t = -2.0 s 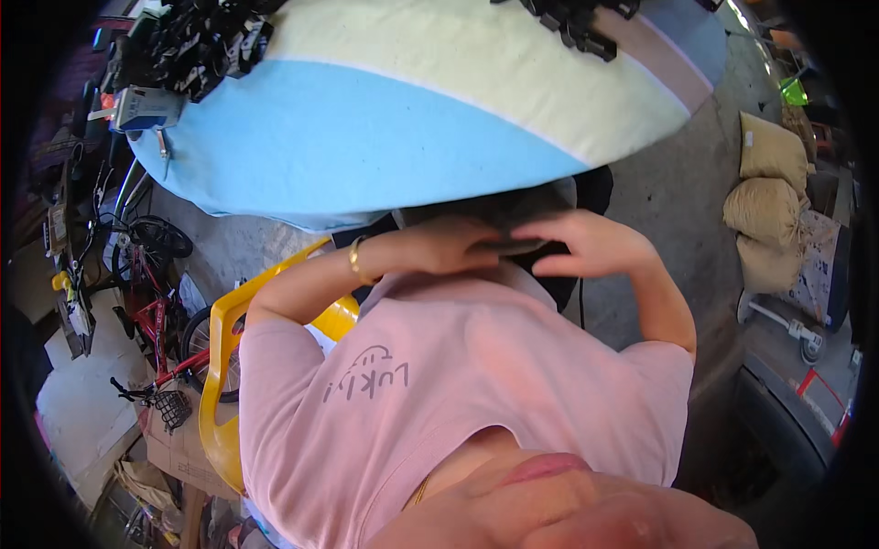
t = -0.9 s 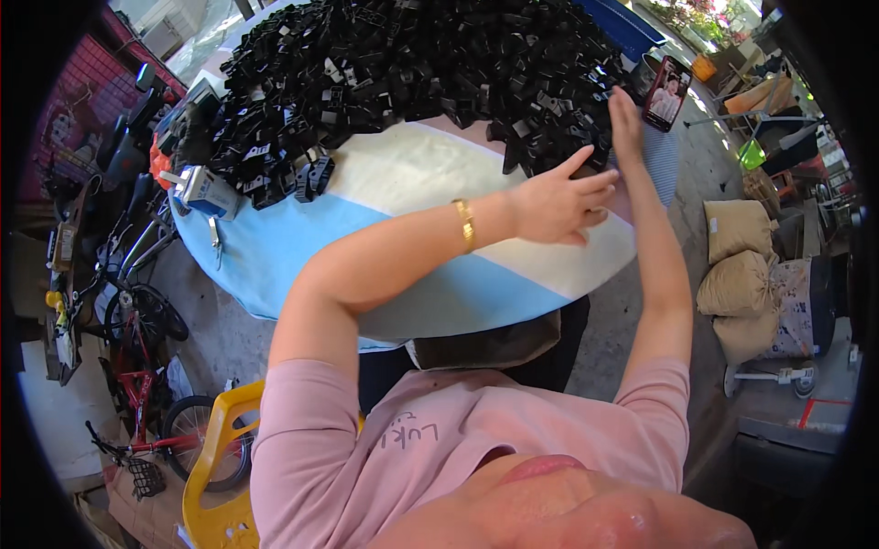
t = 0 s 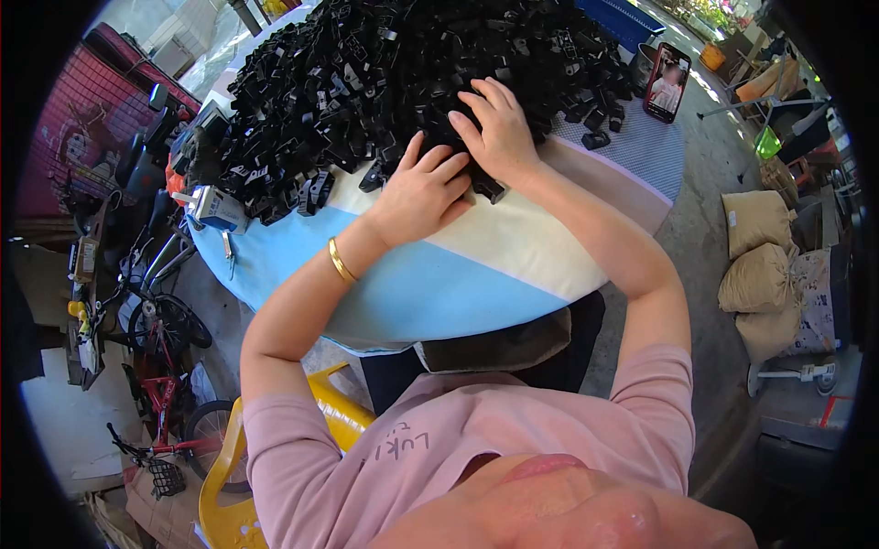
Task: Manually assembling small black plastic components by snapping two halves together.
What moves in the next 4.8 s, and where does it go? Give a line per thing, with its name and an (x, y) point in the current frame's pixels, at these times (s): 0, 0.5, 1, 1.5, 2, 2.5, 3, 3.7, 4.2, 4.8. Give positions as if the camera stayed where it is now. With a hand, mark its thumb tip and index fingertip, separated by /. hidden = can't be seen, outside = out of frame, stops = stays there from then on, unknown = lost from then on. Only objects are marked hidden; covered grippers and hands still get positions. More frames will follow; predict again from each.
black plastic component: hidden hidden hidden (433, 150) (426, 166) (418, 177) (429, 185) (455, 217) (469, 295) (469, 295)
black plastic component: hidden hidden hidden hidden hidden hidden hidden hidden (449, 212) (443, 177)
left hand: (466, 208)/(465, 186) (488, 212)/(512, 185) (479, 203)/(484, 186) (450, 165)/(438, 160) (410, 145)/(433, 129) (410, 143)/(441, 152) (420, 153)/(448, 158) (480, 237)/(489, 206) (448, 241)/(447, 221) (437, 168)/(440, 165)
right hand: (459, 115)/(465, 95) (518, 38)/(536, 23) (512, 89)/(517, 63) (516, 96)/(509, 85) (474, 141)/(457, 123) (457, 175)/(445, 168) (452, 185)/(441, 178) (489, 177)/(464, 149) (524, 114)/(521, 103) (507, 84)/(513, 64)

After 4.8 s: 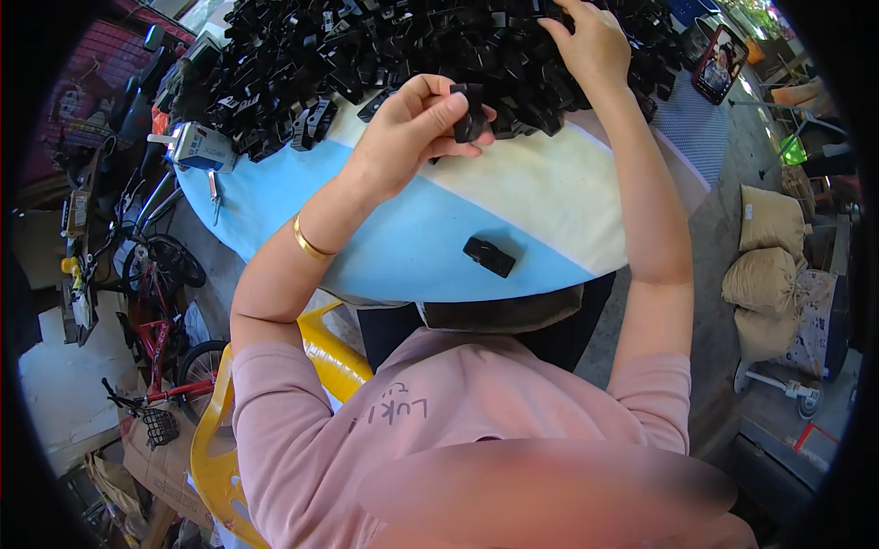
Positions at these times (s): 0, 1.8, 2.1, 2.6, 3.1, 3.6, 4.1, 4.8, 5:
black plastic component: (468, 113) (499, 209) (532, 210) stops
black plastic component: hidden hidden hidden (453, 104) (458, 91) (458, 128) (454, 207) stops
left hand: (463, 101)/(466, 99) (507, 219)/(519, 185) (474, 153)/(487, 126) (472, 129)/(453, 94) (461, 114)/(462, 78) (470, 136)/(484, 95) (517, 149)/(509, 108) (462, 93)/(468, 73) (463, 91)/(469, 70)
right hand: (550, 21)/(560, 2) (580, 55)/(586, 37) (583, 73)/(594, 64) (477, 109)/(474, 85) (479, 105)/(478, 65) (543, 51)/(546, 19) (572, 53)/(580, 25) (503, 91)/(497, 77) (505, 86)/(500, 60)

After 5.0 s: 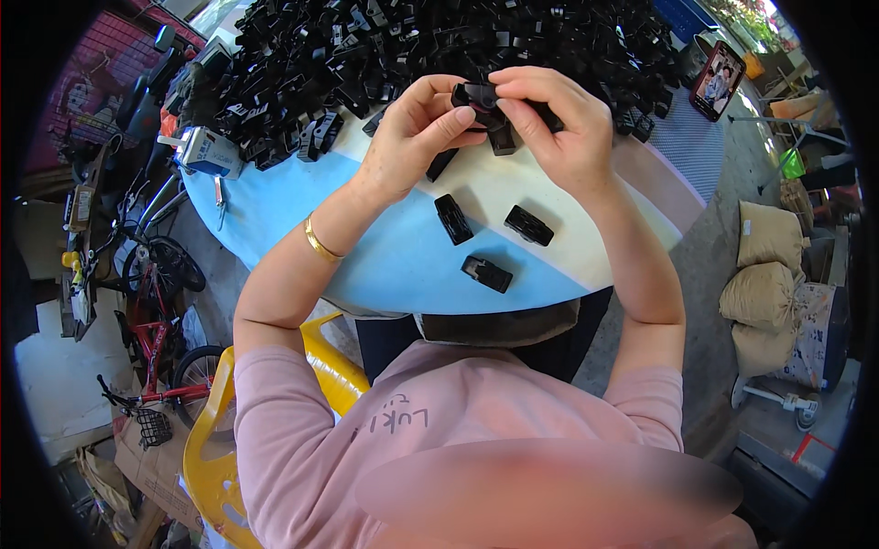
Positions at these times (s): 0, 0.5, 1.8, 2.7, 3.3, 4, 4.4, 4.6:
black plastic component: (474, 102) (465, 125) (494, 253) stops
black plastic component: hidden hidden (461, 108) (466, 135) (469, 138) (500, 232) stops
black plastic component: hidden hidden hidden hidden hidden (550, 143) (540, 141) (491, 106)
black plastic half shell: hidden hidden hidden hidden hidden hidden (573, 65) (528, 83)
left hand: (467, 109)/(473, 88) (462, 114)/(469, 93) (458, 95)/(475, 95) (463, 111)/(476, 105) (486, 169)/(487, 127) (534, 156)/(555, 138) (526, 152)/(542, 127) (482, 93)/(504, 91)
right hand: (507, 105)/(504, 80) (473, 132)/(472, 82) (525, 128)/(517, 99) (488, 139)/(486, 123) (494, 144)/(485, 112) (597, 83)/(596, 57) (565, 71)/(554, 43) (535, 93)/(523, 63)

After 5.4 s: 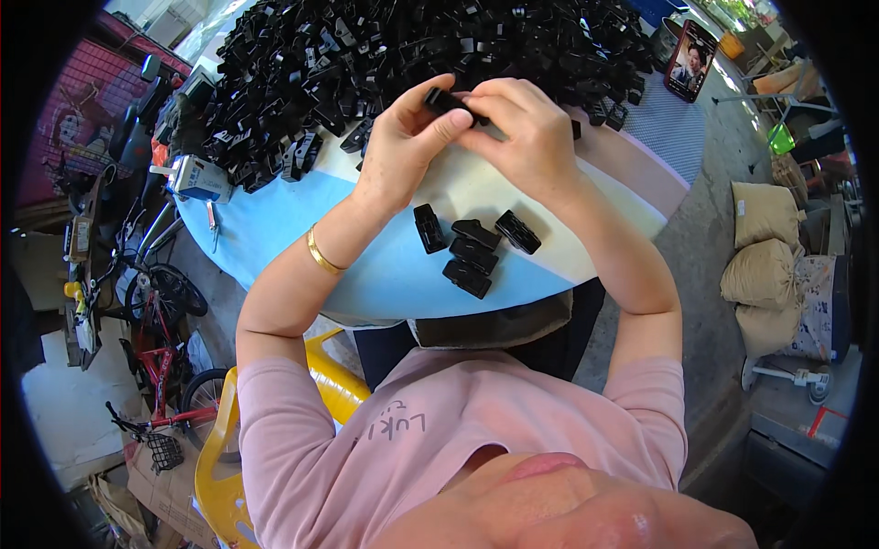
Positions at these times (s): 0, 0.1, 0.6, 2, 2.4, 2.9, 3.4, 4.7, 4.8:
black plastic component: (452, 107) (445, 112) (497, 221) (485, 215) stops
black plastic component: hidden hidden hidden (461, 116) (468, 116) (436, 112) hidden (487, 235) (487, 235)
black plastic half shell: hidden hidden (599, 113) (490, 108) hidden hidden hidden hidden hidden
left hand: (459, 110)/(455, 84) (452, 106)/(453, 88) (516, 230)/(517, 204) (458, 137)/(460, 106) (455, 132)/(464, 109) (442, 114)/(450, 89) (502, 264)/(518, 222) (424, 100)/(455, 111) (418, 103)/(453, 113)
right hand: (462, 128)/(472, 104) (459, 129)/(468, 103) (588, 86)/(603, 73) (465, 113)/(468, 73) (467, 120)/(462, 86) (508, 92)/(513, 36) (531, 61)/(533, 48) (480, 37)/(483, 20) (469, 38)/(478, 24)

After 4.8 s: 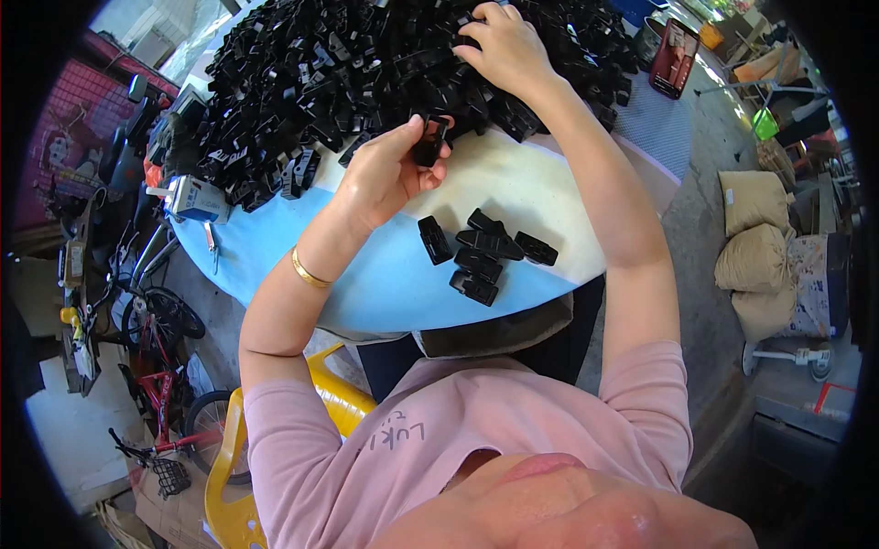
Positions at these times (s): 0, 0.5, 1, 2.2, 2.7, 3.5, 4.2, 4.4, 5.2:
black plastic component: (430, 141) (422, 144) (442, 156) (516, 279) stops
black plastic component: hidden hidden hidden (413, 183) (437, 134) (442, 124) (459, 177) (470, 217) (444, 223)
black plastic half shell: hidden hidden hidden (527, 55) (452, 113) hidden hidden hidden hidden
left hand: (415, 117)/(449, 125) (409, 112)/(445, 124) (423, 115)/(455, 146) (412, 197)/(400, 179) (421, 129)/(429, 119) (438, 143)/(445, 112) (463, 185)/(472, 136) (488, 228)/(493, 169) (403, 149)/(389, 128)
right hand: (460, 50)/(468, 35) (454, 130)/(450, 103) (457, 162)/(434, 117) (538, 52)/(527, 40) (459, 118)/(444, 96) (453, 131)/(452, 108) (558, 51)/(560, 38) (570, 67)/(572, 58) (528, 76)/(519, 55)

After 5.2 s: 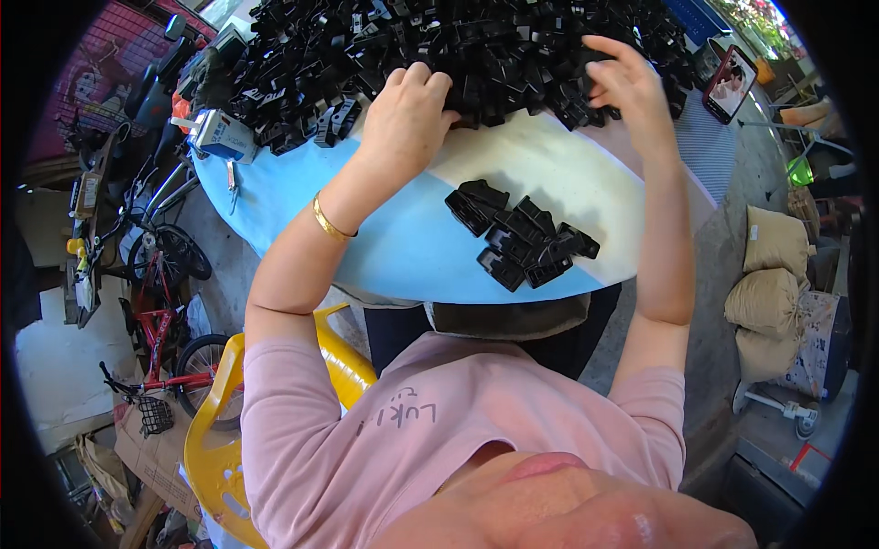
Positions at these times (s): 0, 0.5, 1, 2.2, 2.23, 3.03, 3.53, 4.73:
black plastic component: hidden (485, 107) (492, 105) (513, 184) (514, 182) (506, 180) stops
black plastic half shell: hidden hidden hidden (601, 102) (602, 108) (522, 87) hidden hidden
left hand: (452, 114)/(441, 91) (474, 98)/(488, 83) (512, 153)/(502, 74) (518, 189)/(527, 161) (519, 188)/(527, 159) (500, 127)/(500, 82) (500, 118)/(498, 80) (497, 109)/(504, 93)
right hand: (592, 67)/(585, 45) (507, 116)/(503, 84) (492, 125)/(501, 83) (599, 107)/(604, 91) (601, 110)/(605, 92) (519, 110)/(514, 83) (512, 123)/(512, 87) (510, 108)/(500, 63)

